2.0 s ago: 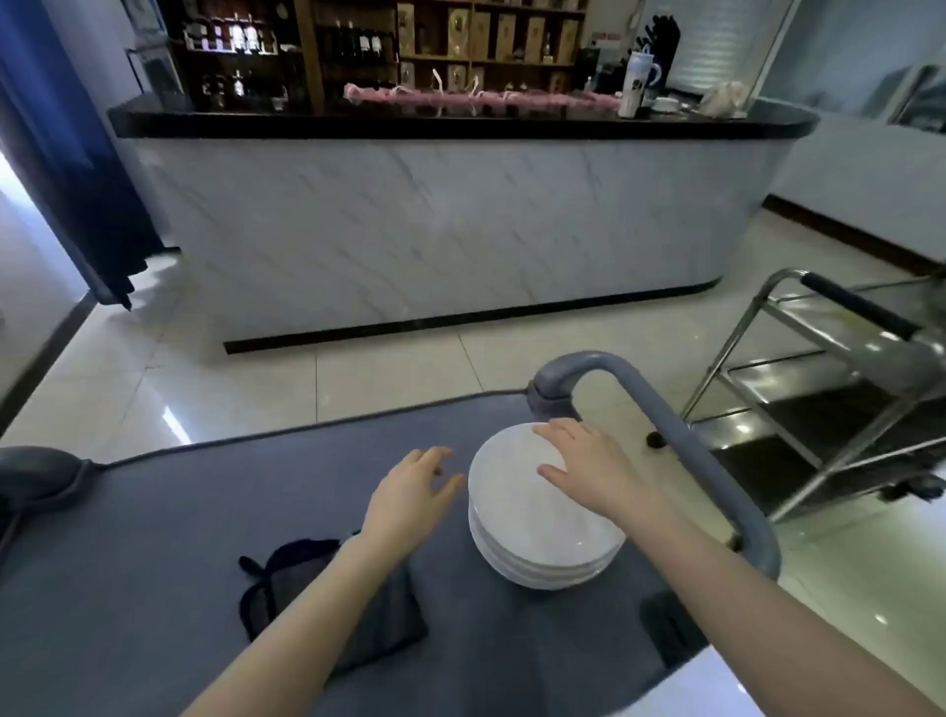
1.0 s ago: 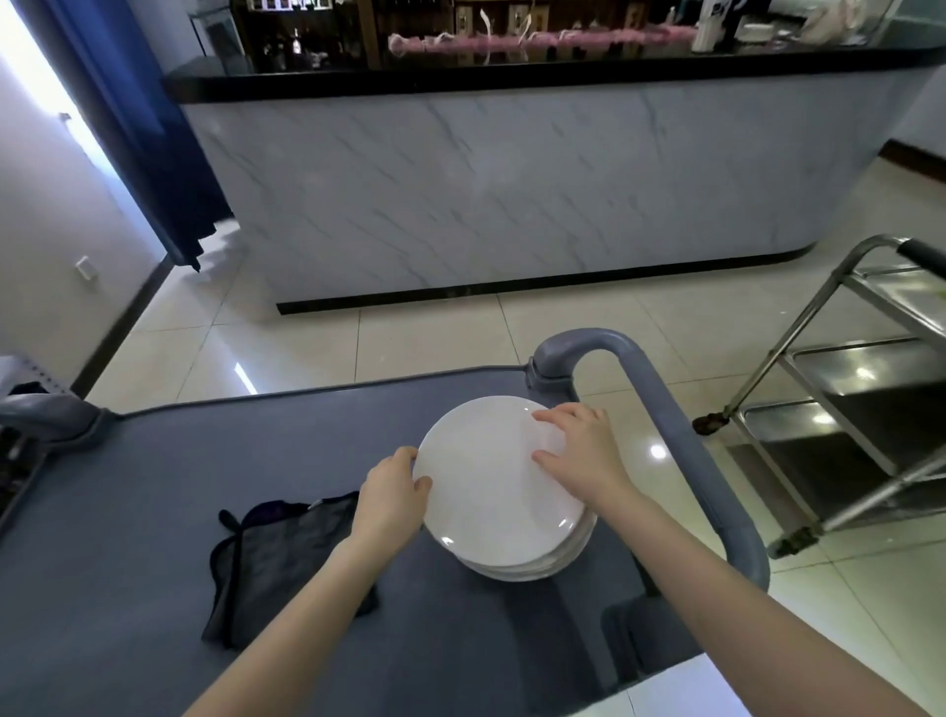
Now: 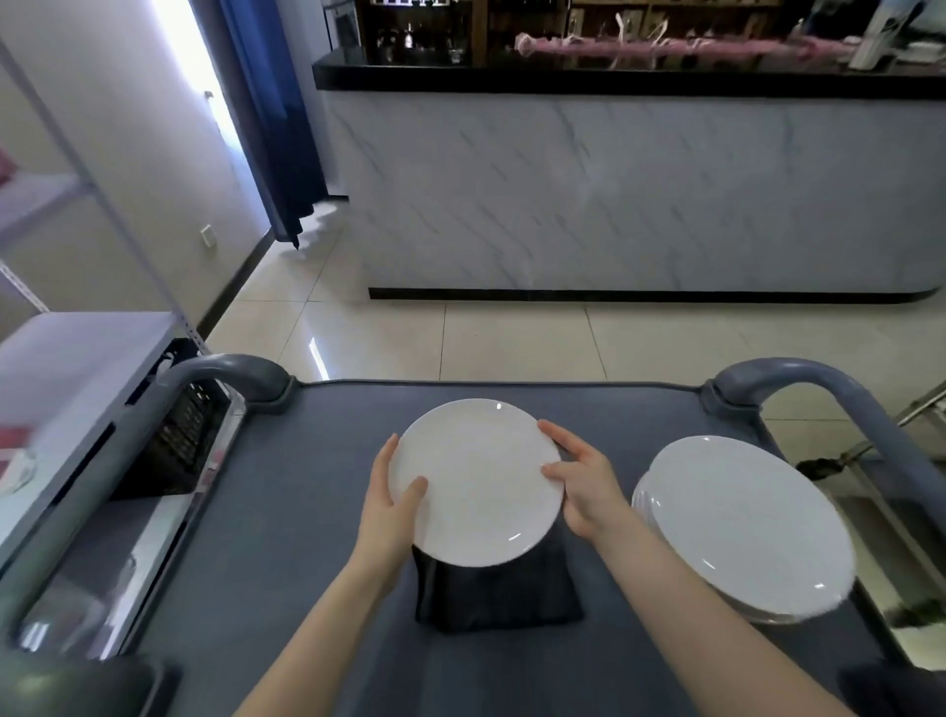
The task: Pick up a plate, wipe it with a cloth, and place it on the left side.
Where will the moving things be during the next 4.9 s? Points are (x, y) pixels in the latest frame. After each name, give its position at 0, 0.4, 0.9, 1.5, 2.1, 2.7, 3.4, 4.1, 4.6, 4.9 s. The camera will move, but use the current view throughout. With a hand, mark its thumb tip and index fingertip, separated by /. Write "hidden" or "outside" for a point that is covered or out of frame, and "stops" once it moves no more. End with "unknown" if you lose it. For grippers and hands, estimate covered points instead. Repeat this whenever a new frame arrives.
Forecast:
white round plate: (476, 482) (450, 485) (533, 452) (536, 463) (518, 466) (519, 461) (539, 449) (513, 504) (559, 496) (537, 446)
dark gray and purple cloth: (497, 587) (497, 587) (498, 572) (472, 563) (427, 505) (491, 499) (467, 485) (492, 464) (495, 472) (479, 464)
left hand: (420, 478)/(397, 437) (385, 472)/(382, 442) (458, 521)/(467, 493) (425, 500)/(418, 499) (423, 390)/(418, 372) (525, 504)/(535, 454) (497, 489)/(501, 437) (514, 422)/(511, 401) (521, 418)/(503, 423) (469, 412)/(463, 430)
right hand: (545, 477)/(537, 430) (516, 472)/(509, 448) (598, 447)/(588, 423) (598, 445)/(584, 423) (579, 444)/(564, 421) (576, 446)/(562, 423) (601, 427)/(588, 404) (570, 456)/(544, 424) (559, 407)/(547, 400) (610, 391)/(597, 384)

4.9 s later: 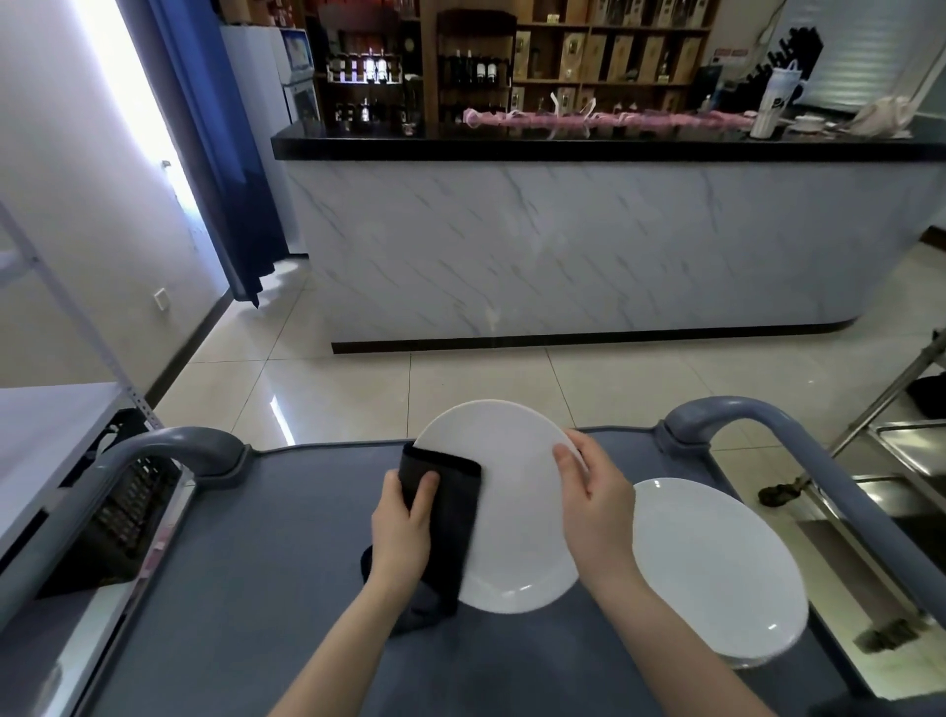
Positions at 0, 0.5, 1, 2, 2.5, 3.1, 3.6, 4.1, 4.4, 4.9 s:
white round plate: (495, 506) (512, 550) (489, 511) (498, 546) (474, 498) (480, 540) (501, 544) (480, 482) (487, 534) (474, 487)
dark gray and purple cloth: (439, 529) (452, 526) (419, 525) (428, 533) (420, 545) (418, 521) (431, 535) (427, 546) (420, 526) (429, 554)
left hand: (428, 475)/(423, 494) (471, 473)/(449, 480) (410, 469)/(408, 485) (442, 474)/(430, 478) (398, 481)/(405, 494) (417, 461)/(405, 482) (442, 478)/(427, 484) (406, 480)/(408, 501) (423, 467)/(415, 486) (400, 489)/(403, 511)
right hand: (561, 446)/(547, 440) (517, 461)/(503, 456) (521, 455)/(532, 444) (506, 455)/(508, 470) (547, 440)/(541, 462) (503, 450)/(510, 479) (512, 454)/(523, 475) (549, 432)/(558, 473) (492, 454)/(492, 428) (542, 434)/(557, 477)

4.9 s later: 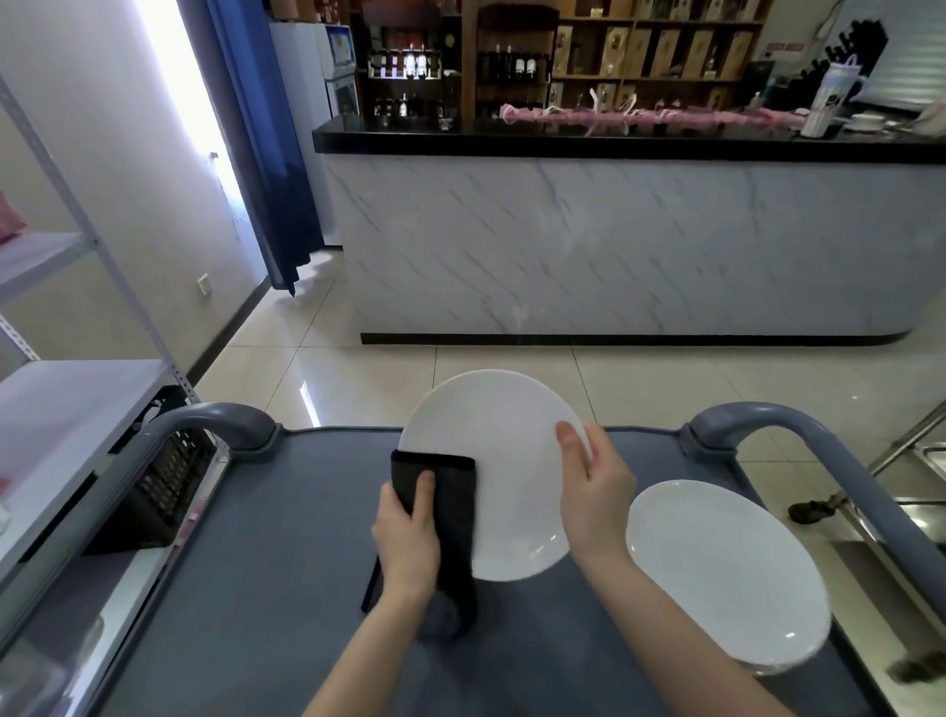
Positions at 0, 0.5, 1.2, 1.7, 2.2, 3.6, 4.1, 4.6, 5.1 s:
white round plate: (492, 475) (506, 525) (512, 533) (492, 470) (498, 482) (507, 513) (494, 511) (489, 515) (497, 503)
dark gray and purple cloth: (445, 537) (454, 497) (450, 510) (445, 541) (438, 516) (459, 575) (444, 589) (436, 601) (441, 592)
left hand: (420, 472)/(422, 493) (458, 443)/(440, 461) (465, 454)/(444, 469) (427, 478)/(426, 492) (427, 450)/(421, 472) (479, 504)/(469, 493) (447, 507)/(427, 478) (434, 515)/(416, 473) (404, 485)/(415, 471)
right hand: (562, 426)/(575, 468) (528, 439)/(537, 464) (508, 444)/(526, 458) (559, 426)/(570, 463) (553, 419)/(577, 462) (543, 517)/(519, 509) (520, 560)/(507, 501) (529, 503)/(535, 462) (553, 485)/(550, 450)

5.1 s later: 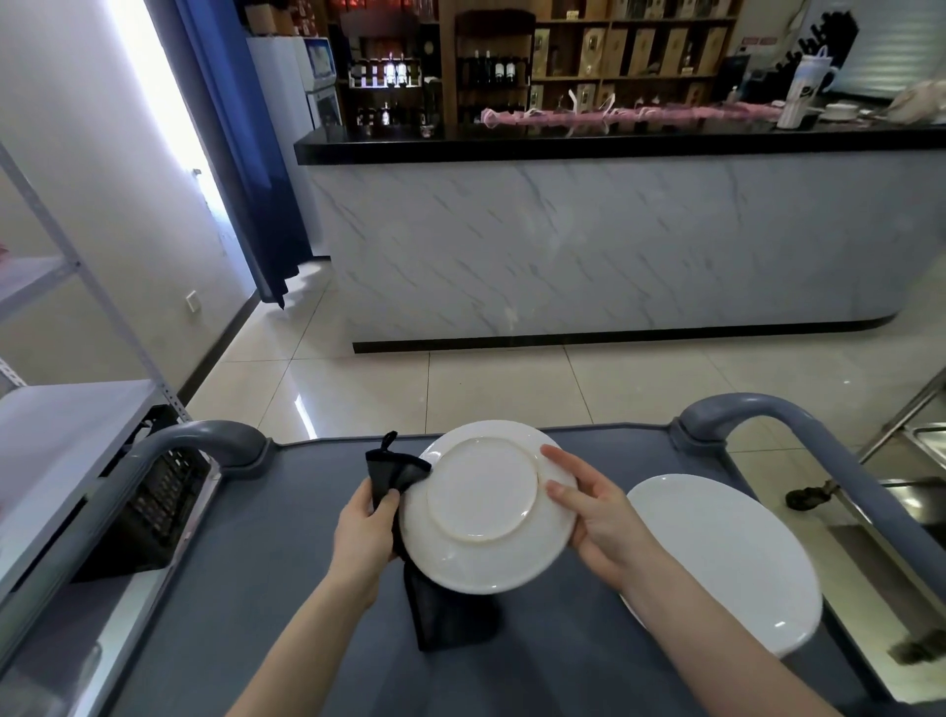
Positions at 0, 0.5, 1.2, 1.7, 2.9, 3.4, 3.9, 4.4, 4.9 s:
white round plate: (488, 506) (503, 508) (530, 463) (503, 515) (546, 471) (476, 437) (327, 539) (256, 596) (268, 581)
dark gray and purple cloth: (433, 599) (484, 503) (470, 490) (442, 490) (421, 554) (478, 575) stops
left hand: (395, 492)/(405, 478) (493, 503)/(472, 460) (495, 499)/(481, 454) (495, 462)/(504, 420) (495, 497)/(485, 459) (406, 469)/(420, 462) (267, 572)/(252, 550) (187, 645)/(167, 612) (205, 627)/(200, 598)
right hand: (542, 485)/(538, 450) (538, 483)/(532, 455) (563, 452)/(562, 415) (531, 492)/(519, 451) (577, 466)/(574, 422) (504, 465)/(485, 417) (352, 602)/(308, 568) (338, 569)/(327, 534) (351, 553)/(314, 539)

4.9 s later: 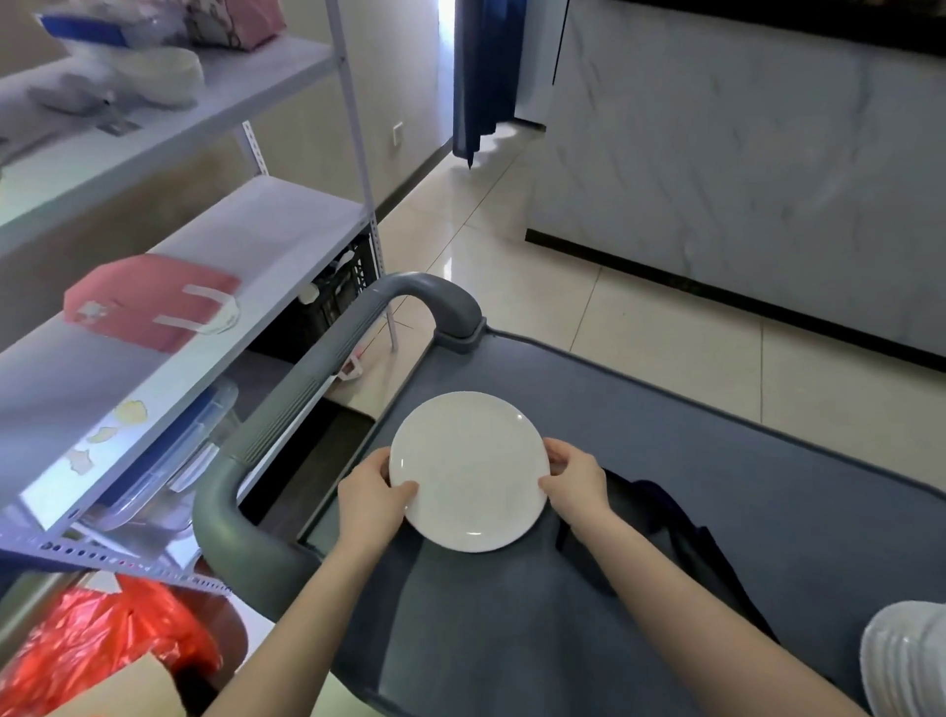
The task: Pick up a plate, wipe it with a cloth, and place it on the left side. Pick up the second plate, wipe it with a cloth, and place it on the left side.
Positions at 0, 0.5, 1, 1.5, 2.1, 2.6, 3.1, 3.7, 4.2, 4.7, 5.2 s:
white round plate: outside outside outside (932, 688) (864, 604) (761, 537) (749, 566) (743, 525) (743, 517) (753, 501) (751, 537)
dark gray and purple cloth: (662, 544) (662, 544) (662, 544) (662, 544) (662, 544) (662, 544) (645, 580) (721, 529) (691, 570) (718, 585) (723, 517)
left hand: (411, 488)/(413, 460) (421, 480)/(409, 443) (904, 602)/(888, 580) outside/(933, 627) (874, 612)/(866, 565) (679, 476)/(691, 468) (618, 500)/(609, 490) (756, 432)/(763, 438) (708, 533)/(769, 523) (860, 689)/(911, 641) (827, 546)/(864, 493)
right hand: (555, 485)/(524, 454) (574, 479)/(569, 451) outside outside outside (918, 608)/(941, 558) (890, 620)/(907, 566) (905, 586)/(914, 543) (908, 587)/(913, 538) (922, 582)/(935, 534) (923, 603)/outside

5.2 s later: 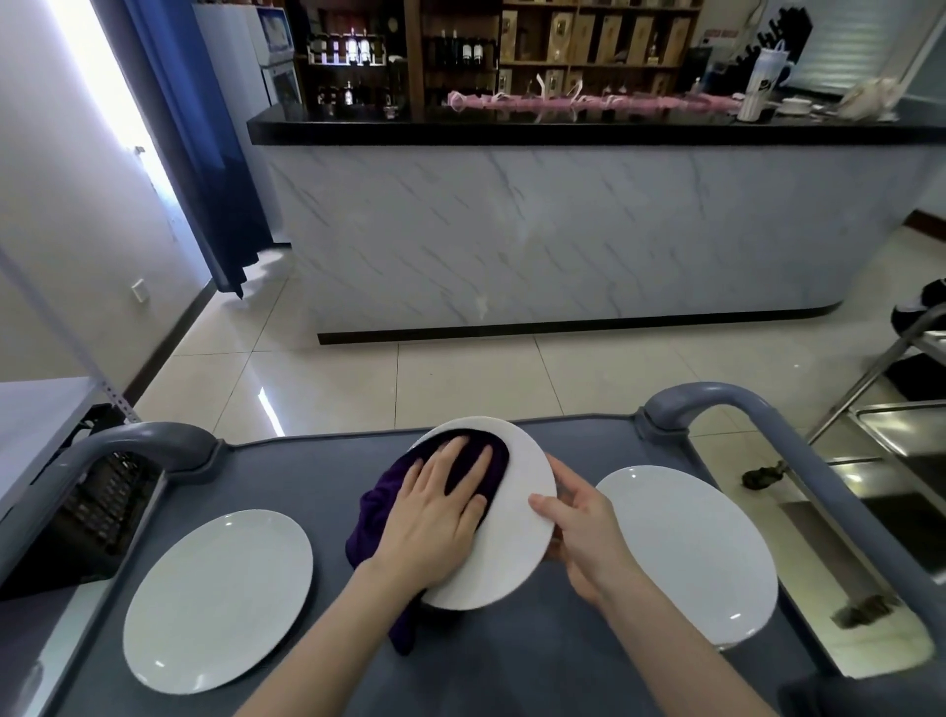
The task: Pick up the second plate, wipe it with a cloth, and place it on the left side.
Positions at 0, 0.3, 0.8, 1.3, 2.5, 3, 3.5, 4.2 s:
white round plate: (477, 513) (483, 485) (499, 477) (455, 495) (492, 469) (460, 497) (503, 530) (491, 508)
dark gray and purple cloth: (414, 510) (441, 549) (425, 506) (412, 500) (409, 510) (420, 508) (439, 552) (429, 549)
left hand: (477, 493)/(486, 444) (517, 559)/(547, 507) (457, 475)/(454, 423) (481, 469)/(486, 416) (438, 477)/(433, 422) (484, 480)/(487, 418) (461, 459)/(455, 461) (427, 424)/(429, 450)
right hand: (530, 499)/(518, 456) (545, 482)/(533, 445) (553, 476)/(547, 426) (508, 487)/(497, 441) (547, 470)/(542, 419) (519, 493)/(505, 443) (530, 467)/(503, 437) (536, 428)/(543, 463)

